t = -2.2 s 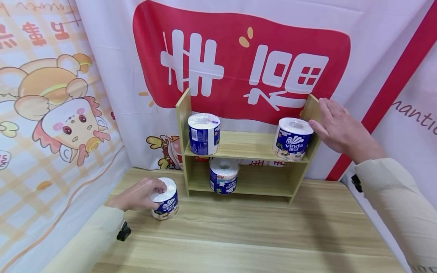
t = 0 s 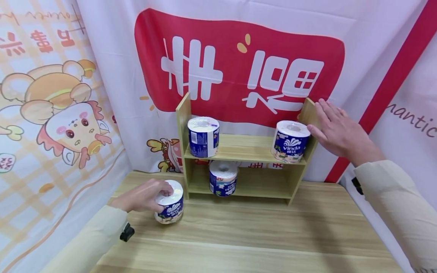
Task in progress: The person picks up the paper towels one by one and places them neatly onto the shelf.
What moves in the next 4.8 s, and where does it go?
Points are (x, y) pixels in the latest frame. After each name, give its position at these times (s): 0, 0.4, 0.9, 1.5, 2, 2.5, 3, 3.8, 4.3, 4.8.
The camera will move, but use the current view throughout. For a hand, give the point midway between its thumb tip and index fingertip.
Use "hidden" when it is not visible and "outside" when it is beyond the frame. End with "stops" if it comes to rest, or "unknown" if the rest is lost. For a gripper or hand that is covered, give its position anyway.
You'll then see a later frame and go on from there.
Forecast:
blue and white Vinda paper roll: (169, 202) (172, 202) (177, 202) (185, 204) (191, 206) (200, 209) (209, 209) (221, 213) (230, 213) (238, 210)
left hand: (165, 201) (169, 201) (174, 203) (182, 204) (188, 208) (198, 210) (206, 211) (218, 215) (226, 214) (235, 211)

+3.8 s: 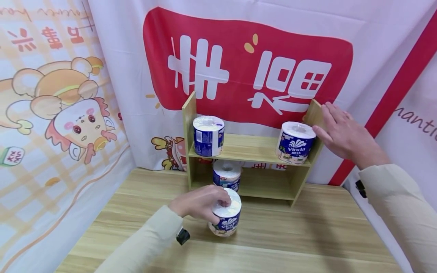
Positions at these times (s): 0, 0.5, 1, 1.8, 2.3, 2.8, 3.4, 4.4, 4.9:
blue and white Vinda paper roll: (225, 212) (233, 212) (242, 210) (250, 202) (252, 196) (253, 191) (254, 189) (254, 185) (254, 184)
left hand: (221, 214) (230, 213) (239, 211) (247, 204) (250, 198) (251, 192) (252, 189) (253, 184) (253, 183)

